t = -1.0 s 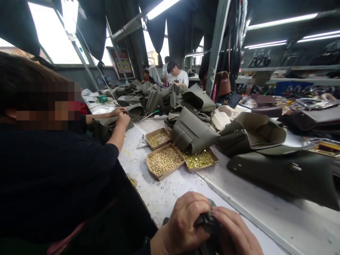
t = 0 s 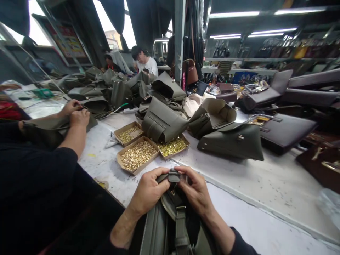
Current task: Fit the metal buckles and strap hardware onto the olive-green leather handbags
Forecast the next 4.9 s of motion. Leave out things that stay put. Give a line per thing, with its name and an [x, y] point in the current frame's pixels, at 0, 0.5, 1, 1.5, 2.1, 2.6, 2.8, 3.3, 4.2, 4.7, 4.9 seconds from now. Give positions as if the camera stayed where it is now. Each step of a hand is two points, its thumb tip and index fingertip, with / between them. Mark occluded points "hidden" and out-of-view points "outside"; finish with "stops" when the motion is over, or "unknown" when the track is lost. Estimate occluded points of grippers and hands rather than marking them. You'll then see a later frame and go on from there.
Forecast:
olive-green leather handbag: [178, 223] [172, 218] [170, 213] [166, 208] [168, 217] [175, 235] [157, 239] outside outside outside outside
small gold rivet: hidden hidden hidden hidden [136, 152] [160, 181] [153, 185] hidden hidden hidden hidden
left hand: [170, 180]/[174, 174] [163, 191]/[169, 183] [158, 199]/[162, 191] [159, 200]/[162, 193] [158, 201]/[161, 194] [152, 194]/[154, 188] [141, 195]/[145, 185] [104, 247]/[109, 230] [107, 243]/[99, 232] [107, 233]/[99, 223] [112, 235]/[102, 222]
right hand: [177, 179]/[174, 171] [183, 178]/[177, 172] [150, 157]/[147, 160] [143, 160]/[141, 161] [133, 153]/[138, 153] [157, 184]/[165, 178] [149, 193]/[157, 185] [116, 250]/[126, 232] [109, 228]/[105, 235] [107, 232]/[105, 240] [112, 232]/[116, 239]

